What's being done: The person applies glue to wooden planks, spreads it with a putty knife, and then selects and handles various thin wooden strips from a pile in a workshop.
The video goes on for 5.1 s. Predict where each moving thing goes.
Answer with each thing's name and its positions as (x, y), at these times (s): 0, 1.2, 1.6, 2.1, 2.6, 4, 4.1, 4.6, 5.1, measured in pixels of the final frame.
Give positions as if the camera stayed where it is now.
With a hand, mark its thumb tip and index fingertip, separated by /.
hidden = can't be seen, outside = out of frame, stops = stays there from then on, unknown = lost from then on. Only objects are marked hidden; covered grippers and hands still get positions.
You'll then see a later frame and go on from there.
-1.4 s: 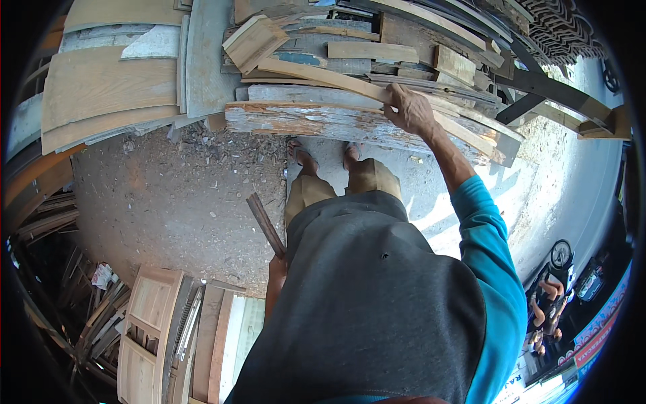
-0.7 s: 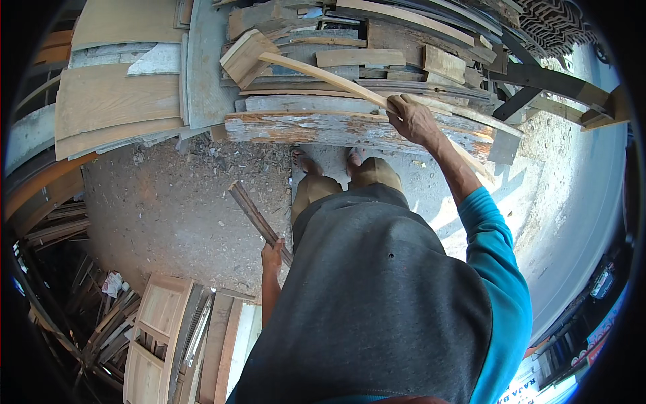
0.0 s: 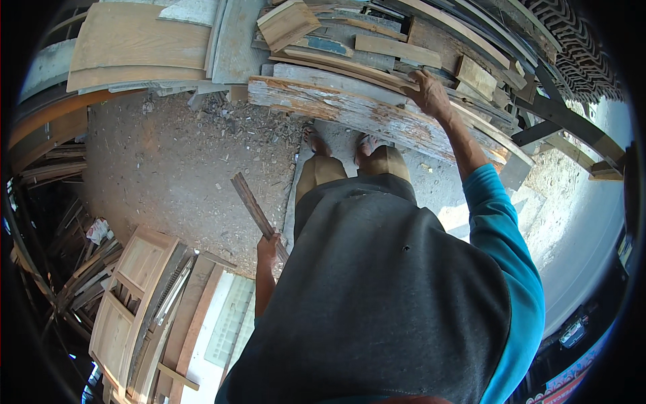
bundle of dark brown wooden strips: (259, 217) (279, 213) (271, 201) (275, 200) (282, 204) (279, 194) (278, 194) (288, 186) (289, 216)
long pale wooden strip: (404, 86) (396, 86) (395, 85) (399, 90) (419, 101) (422, 112) (421, 112) (414, 91) (426, 97)
left hand: (276, 234)/(276, 230) (298, 233)/(295, 228) (287, 224)/(285, 219) (291, 224)/(289, 221) (300, 228)/(299, 225) (297, 220)/(294, 217) (297, 220)/(294, 216) (300, 212)/(299, 213) (304, 231)/(303, 226)
right hand: (404, 92)/(409, 78) (393, 103)/(395, 84) (420, 99)/(423, 81) (426, 96)/(429, 93) (433, 114)/(438, 112) (436, 128)/(442, 130) (436, 128)/(442, 129) (438, 123)/(442, 119) (443, 115)/(447, 109)

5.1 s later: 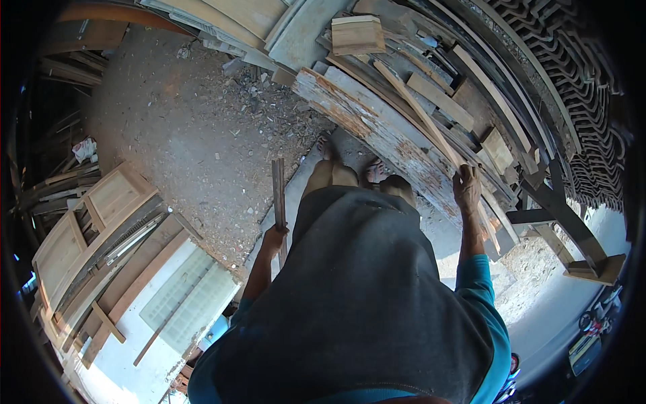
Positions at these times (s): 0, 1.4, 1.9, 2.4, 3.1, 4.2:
bundle of dark brown wooden strips: (280, 210) (267, 241) (264, 226) (234, 147) (200, 150) (168, 158)
long pale wooden strip: (447, 151) (435, 146) stops
short thin wooden stick: hidden hidden hidden (371, 100) (222, 146) (189, 157)
left hand: (288, 229)/(288, 225) (278, 265)/(277, 261) (273, 243)/(271, 239) (265, 165)/(266, 166) (223, 160)/(229, 150) (187, 162)/(189, 149)
right hand: (457, 173)/(462, 169) (441, 85)/(444, 79) (449, 84)/(449, 78) (385, 134)/(384, 133) (253, 185)/(249, 164) (199, 164)/(203, 161)

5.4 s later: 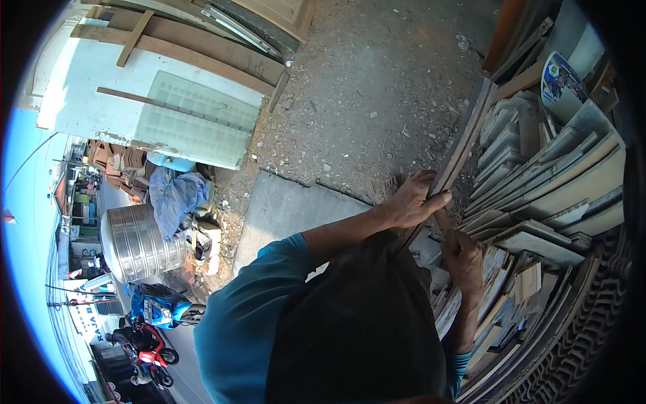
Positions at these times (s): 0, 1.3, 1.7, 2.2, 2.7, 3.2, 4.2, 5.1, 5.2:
bundle of dark brown wooden strips: (455, 162) outside outside outside outside outside outside hidden hidden
short thin wooden stick: (445, 224) outside outside outside outside outside outside hidden hidden
left hand: (446, 190)/(444, 184) outside/(363, 1) outside outside outside outside outside unknown
right hand: (449, 241)/(455, 237) (386, 7)/(388, 4) outside outside outside outside outside outside outside

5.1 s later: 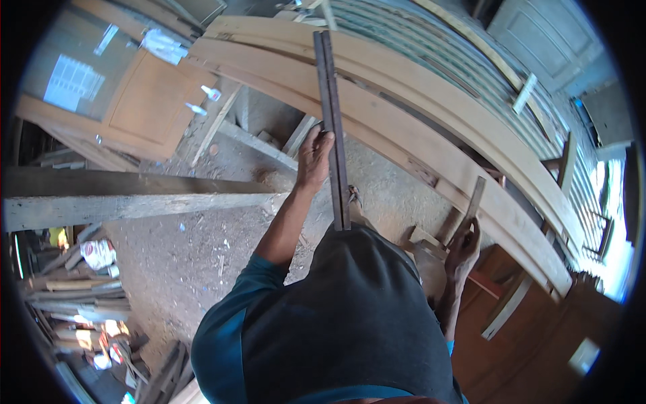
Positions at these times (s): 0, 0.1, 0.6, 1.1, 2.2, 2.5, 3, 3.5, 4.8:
bundle of dark brown wooden strips: (333, 129) (326, 118) (322, 100) (383, 72) (360, 43) stops
short thin wooden stick: (472, 207) (460, 197) (448, 142) (471, 108) (479, 117) stops
small white glue bottle: (197, 109) (197, 109) (197, 109) (197, 109) (197, 109) (196, 107) (172, 146) (178, 151) (179, 153)
small white glue bottle: (212, 93) (212, 93) (212, 93) (212, 93) (212, 93) (212, 93) (213, 93) (195, 132) (194, 134)
left hand: (331, 134)/(336, 129) (324, 125)/(325, 120) (332, 91)/(323, 91) (383, 63)/(368, 53) (218, 114)/(193, 119) (215, 112)/(210, 110) (190, 148)/(187, 151) (196, 152)/(192, 159) (199, 163)/(185, 175)
right hand: (460, 231)/(471, 219) (454, 223)/(464, 210) (447, 162)/(455, 148) (480, 128)/(479, 116) (296, 91)/(293, 76) (240, 100)/(237, 83) (224, 101)/(221, 95) (207, 140)/(203, 134) (291, 154)/(295, 134)

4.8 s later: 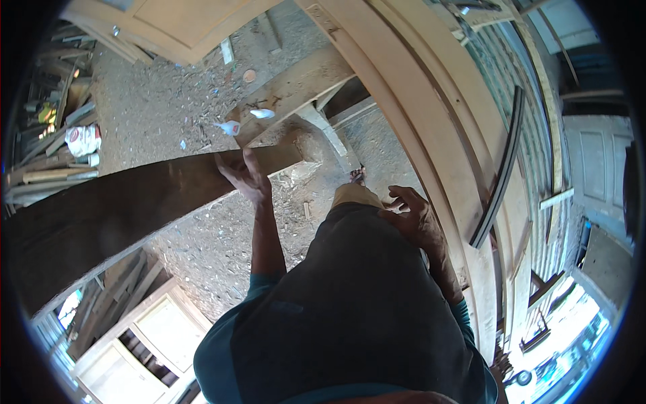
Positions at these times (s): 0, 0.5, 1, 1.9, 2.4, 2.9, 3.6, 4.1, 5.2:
left hand: (253, 147)/(225, 148) (422, 231)/(419, 210) (395, 281)/(406, 262) (322, 321)/(337, 310) (327, 370)/(335, 358) (319, 386)/(325, 376) (346, 372)/(351, 366) outside outside
right hand: (381, 216)/(393, 189) (411, 268)/(419, 256) (390, 320)/(386, 311) (275, 350)/(273, 340) (284, 364)/(280, 354) (281, 383)/(279, 375) (300, 397)/(298, 394) (310, 395)/(308, 392) outside

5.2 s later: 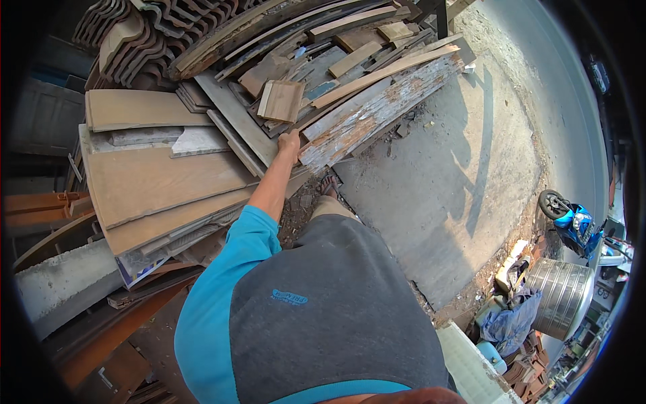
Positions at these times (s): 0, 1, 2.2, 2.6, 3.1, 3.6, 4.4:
flat tan wooden slat: (348, 101) (353, 102) (400, 125) (403, 122) (407, 86) (483, 101) (489, 96)
left hand: (296, 131)/(292, 138) (303, 136)/(302, 131) (342, 113)/(340, 101) (343, 109)/(332, 103) (352, 104)/(342, 104) (356, 93)/(353, 90) (360, 74)/(355, 73)
right hand: (396, 271)/(394, 274) (411, 238)/(411, 242) (398, 116)/(390, 123) (399, 119)/(394, 126) (404, 104)/(397, 107) (462, 98)/(460, 99) (464, 108)/(464, 106)

